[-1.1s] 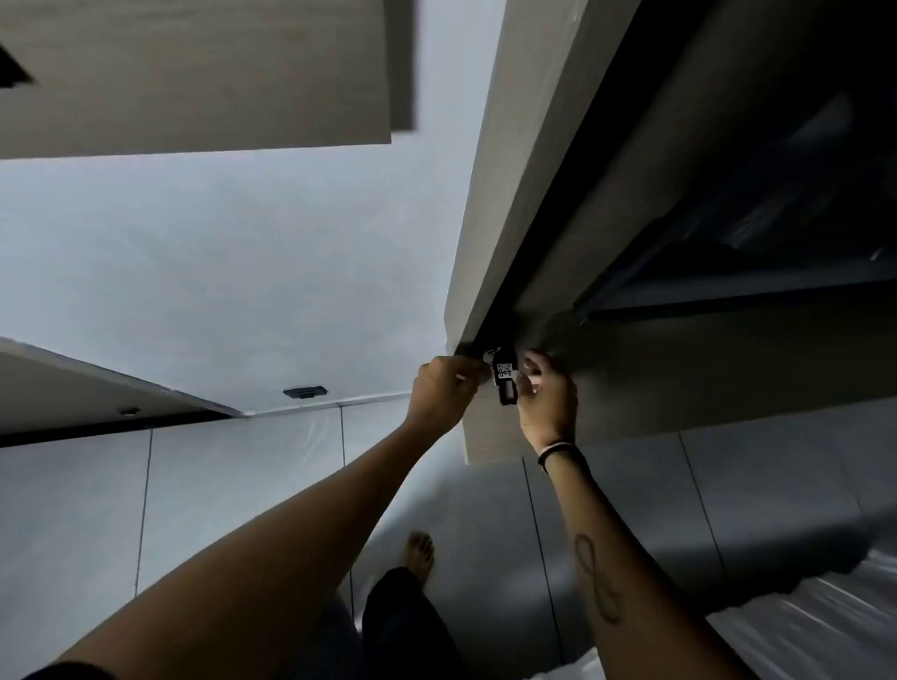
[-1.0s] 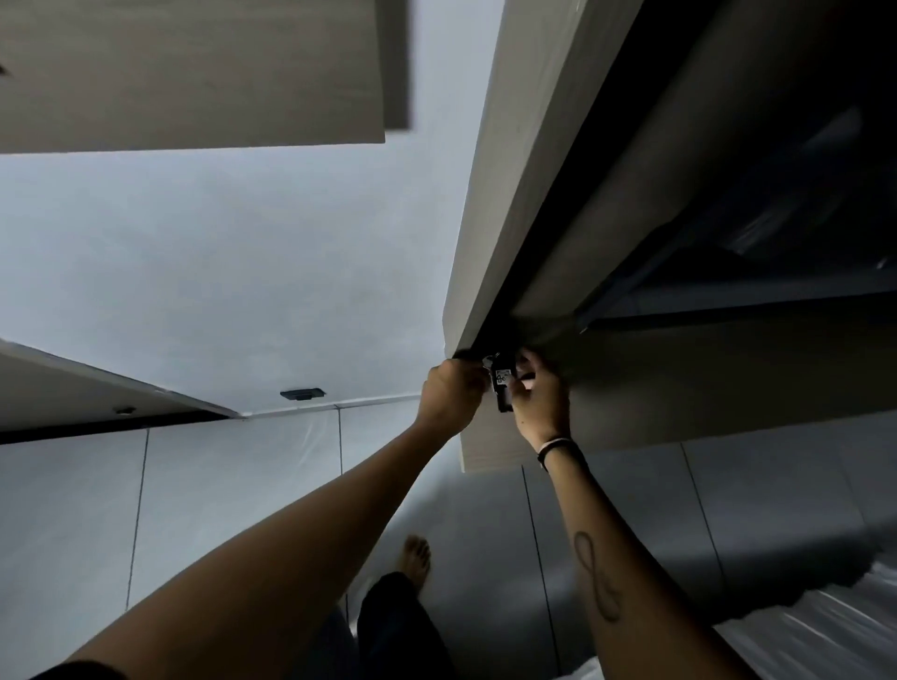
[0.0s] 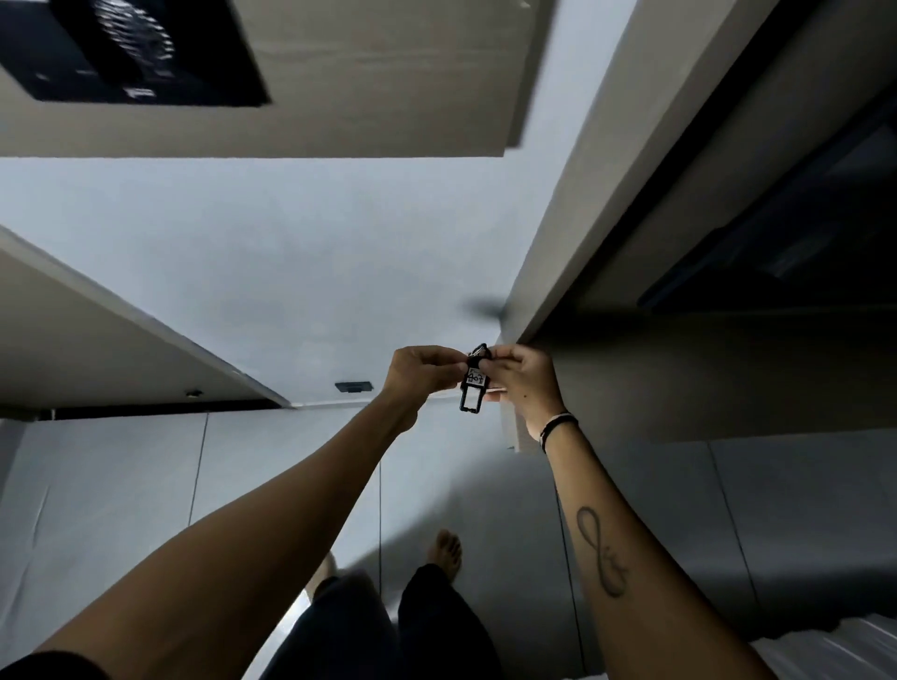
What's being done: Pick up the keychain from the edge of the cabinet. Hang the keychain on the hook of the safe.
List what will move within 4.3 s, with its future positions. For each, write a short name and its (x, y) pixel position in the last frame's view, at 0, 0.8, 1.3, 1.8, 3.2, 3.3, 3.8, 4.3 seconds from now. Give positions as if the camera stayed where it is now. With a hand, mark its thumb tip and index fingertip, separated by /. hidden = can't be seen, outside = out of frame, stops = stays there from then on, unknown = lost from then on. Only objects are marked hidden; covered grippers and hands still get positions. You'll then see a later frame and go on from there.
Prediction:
black keychain with white label: (475, 379) (80, 141) hidden hidden outside outside outside outside
left hand: (463, 376)/(465, 367) (59, 108)/(23, 81) unknown
right hand: (483, 367)/(483, 361) (64, 106)/(57, 72) unknown

